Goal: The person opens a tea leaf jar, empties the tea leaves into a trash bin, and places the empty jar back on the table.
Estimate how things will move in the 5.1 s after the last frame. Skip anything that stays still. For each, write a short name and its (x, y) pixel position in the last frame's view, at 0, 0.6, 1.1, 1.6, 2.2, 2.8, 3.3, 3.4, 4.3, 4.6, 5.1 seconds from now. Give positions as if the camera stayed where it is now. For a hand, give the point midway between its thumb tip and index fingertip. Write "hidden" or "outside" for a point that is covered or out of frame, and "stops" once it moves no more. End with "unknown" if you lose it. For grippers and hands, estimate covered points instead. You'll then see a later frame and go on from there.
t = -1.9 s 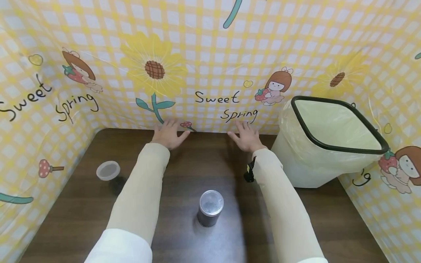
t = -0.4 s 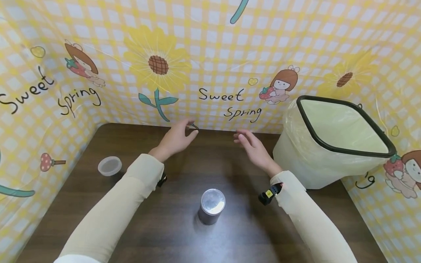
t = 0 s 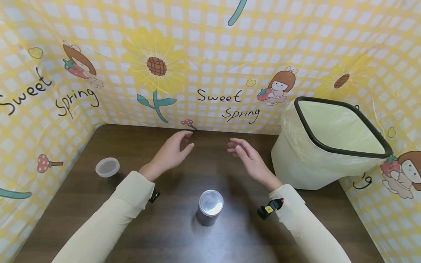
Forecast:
clear plastic tea leaf jar: (208, 216) (208, 216) (208, 216) (208, 216) (206, 216) (204, 216) (204, 201) (205, 199) (205, 187) stops
clear round screw lid: (211, 202) (211, 202) (211, 202) (211, 202) (211, 203) (209, 203) (217, 188) (219, 186) (223, 179) stops
left hand: (187, 138) (179, 150) (176, 157) (172, 164) (174, 167) (176, 167) (182, 171) (185, 172) (199, 180) (202, 180) (204, 182)
right hand: (225, 143) (221, 159) (212, 175) (200, 198) (196, 204) (194, 205) (202, 187) (204, 184) (207, 175) stops

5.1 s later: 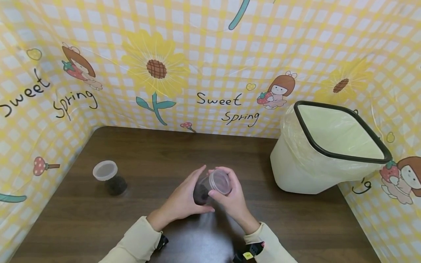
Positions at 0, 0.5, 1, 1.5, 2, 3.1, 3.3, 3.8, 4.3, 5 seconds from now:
right hand: (205, 179) (208, 174) (211, 171) (210, 173) stops

